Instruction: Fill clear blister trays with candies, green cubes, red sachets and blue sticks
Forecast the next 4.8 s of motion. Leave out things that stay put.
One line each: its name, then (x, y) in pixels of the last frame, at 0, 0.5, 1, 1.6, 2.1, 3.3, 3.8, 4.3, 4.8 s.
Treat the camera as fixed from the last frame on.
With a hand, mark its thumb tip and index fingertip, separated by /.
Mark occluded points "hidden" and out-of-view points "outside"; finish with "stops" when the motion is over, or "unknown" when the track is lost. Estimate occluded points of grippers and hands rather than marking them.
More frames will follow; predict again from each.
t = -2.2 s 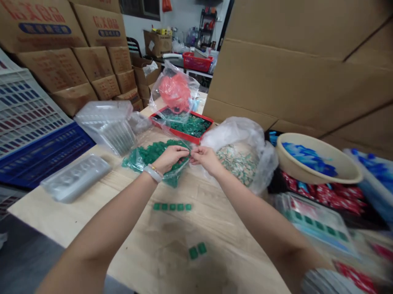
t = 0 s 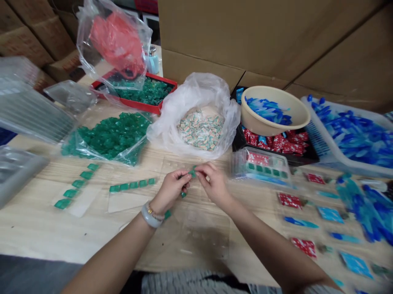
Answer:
green cube: (192, 172) (190, 176) (192, 177) (193, 186) (184, 177) (188, 166) stops
green cube: hidden hidden hidden hidden hidden (182, 178) (178, 165) (175, 168) (175, 168)
green cube: hidden hidden hidden hidden hidden hidden (167, 180) (177, 176) (183, 175)
left hand: (194, 176)/(192, 179) (194, 179)/(193, 175) (193, 179)/(196, 172) (199, 191)/(199, 191) (187, 180)/(185, 179) (187, 177)/(183, 183) (167, 181)/(169, 171) (174, 182)/(179, 166) (182, 177)/(181, 178)
right hand: (196, 174)/(193, 172) (194, 179)/(192, 183) (195, 180)/(195, 180) (196, 189)/(192, 184) (186, 179)/(182, 176) (186, 183)/(183, 177) (182, 167)/(184, 167) (179, 179)/(175, 182) (186, 176)/(184, 178)

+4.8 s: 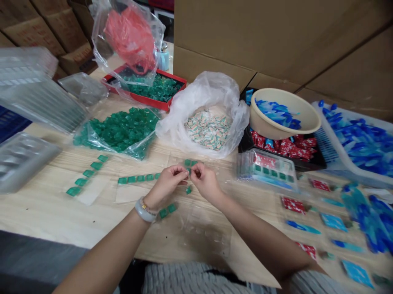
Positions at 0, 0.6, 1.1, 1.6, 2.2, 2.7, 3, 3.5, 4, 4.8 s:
green cube: (189, 171) (181, 160) (180, 162) stops
green cube: (189, 190) (189, 190) (168, 164) (174, 153) hidden hidden hidden hidden (171, 163) (171, 163)
left hand: (191, 173)/(189, 174) (190, 193)/(191, 192) (167, 165)/(170, 159) (176, 151)/(173, 156) (178, 161)/(174, 161) (173, 165)/(173, 166) (175, 166)/(177, 164) (172, 165)/(175, 168) (110, 113)/(115, 113) (118, 107)/(120, 104)
right hand: (193, 173)/(191, 174) (181, 163)/(181, 161) (180, 160)/(178, 154) (182, 159)/(177, 155) (185, 166)/(182, 162) (184, 168)/(181, 163) (200, 165)/(196, 159) (192, 169)/(189, 166) (172, 142)/(171, 140) (130, 104)/(128, 105)

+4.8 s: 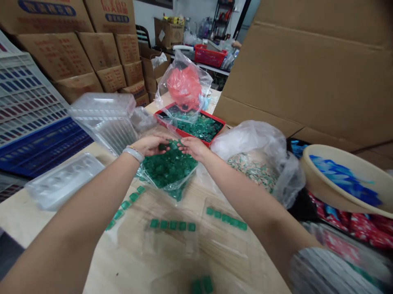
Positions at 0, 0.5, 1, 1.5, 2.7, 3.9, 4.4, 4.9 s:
green cube: (176, 145) (209, 179) (219, 208) (223, 214) (299, 266) (266, 227) (263, 222) (262, 227)
green cube: hidden hidden hidden hidden hidden (269, 262) (277, 268) (278, 272)
clear blister tray: hidden hidden hidden hidden (283, 272) (284, 268) (282, 264) (284, 272)
left hand: (172, 144)/(174, 140) (212, 186)/(211, 178) (220, 213)/(222, 201) (223, 218)/(226, 209) (223, 179)/(219, 177) (279, 274)/(279, 270) (285, 279)/(283, 267) (282, 280)/(279, 259)
right hand: (181, 141)/(180, 141) (210, 178)/(211, 179) (219, 204)/(218, 207) (224, 210)/(225, 210) (298, 268)/(289, 259) (271, 232)/(262, 221) (265, 231)/(259, 228) (261, 231)/(256, 222)

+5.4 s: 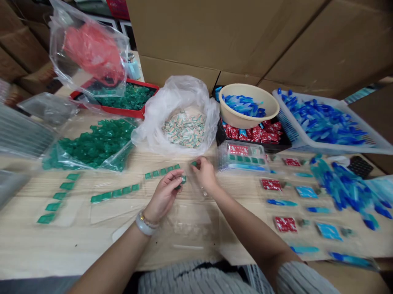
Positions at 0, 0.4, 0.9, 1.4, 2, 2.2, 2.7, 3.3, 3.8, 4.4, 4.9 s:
green cube: (183, 179) (181, 173) (184, 172) (193, 173) (182, 170) (178, 171) (176, 173) (177, 182) (175, 182) (168, 183) (147, 192)
left hand: (183, 178)/(183, 172) (179, 175)/(179, 167) (173, 173)/(179, 166) (178, 176)/(187, 169) (180, 175)/(178, 163) (178, 175)/(174, 164) (173, 176)/(172, 167) (178, 177)/(176, 171) (178, 177)/(177, 173) (168, 176)/(167, 169) (145, 185)/(146, 177)
right hand: (194, 165)/(195, 161) (193, 165)/(194, 164) (192, 176)/(186, 169) (199, 173)/(194, 176) (187, 173)/(191, 173) (181, 175)/(186, 172) (181, 174)/(181, 171) (179, 181)/(181, 185) (182, 182)/(182, 185) (169, 182)/(173, 183) (152, 190)/(154, 195)

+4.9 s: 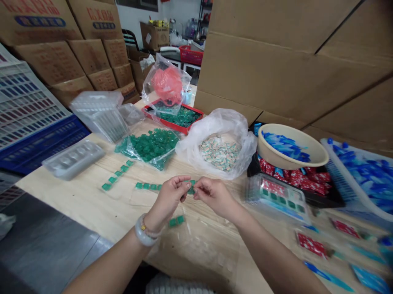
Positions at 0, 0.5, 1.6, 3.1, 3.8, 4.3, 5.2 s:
green cube: (191, 190) (192, 187) (183, 186) (223, 191) hidden hidden hidden
handful of green cubes: hidden hidden hidden hidden (162, 145) (160, 150) (203, 186)
left hand: (193, 184)/(190, 179) (191, 183)/(189, 176) (184, 186)/(183, 177) unknown
right hand: (196, 190)/(196, 195) (198, 188)/(194, 189) (183, 191)/(176, 189) (222, 193)/(223, 193) (165, 144)/(160, 139) (176, 151)/(177, 149) (211, 185)/(211, 186)

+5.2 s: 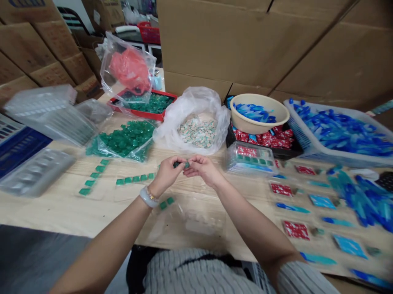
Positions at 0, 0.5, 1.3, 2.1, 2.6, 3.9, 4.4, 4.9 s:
handful of green cubes: (181, 165) (206, 187) (195, 178) (204, 179) (212, 183) (203, 190) (209, 190) (208, 193)
left hand: (185, 163)/(187, 164) (205, 186)/(209, 187) (198, 181)/(201, 176) (210, 181)/(208, 182) unknown
right hand: (187, 162)/(189, 163) (210, 185)/(209, 186) (208, 177)/(203, 176) (211, 181)/(208, 180) (215, 187)/(216, 188) (210, 186)/(207, 185) (210, 193)/(209, 191) (212, 197)/(209, 195)

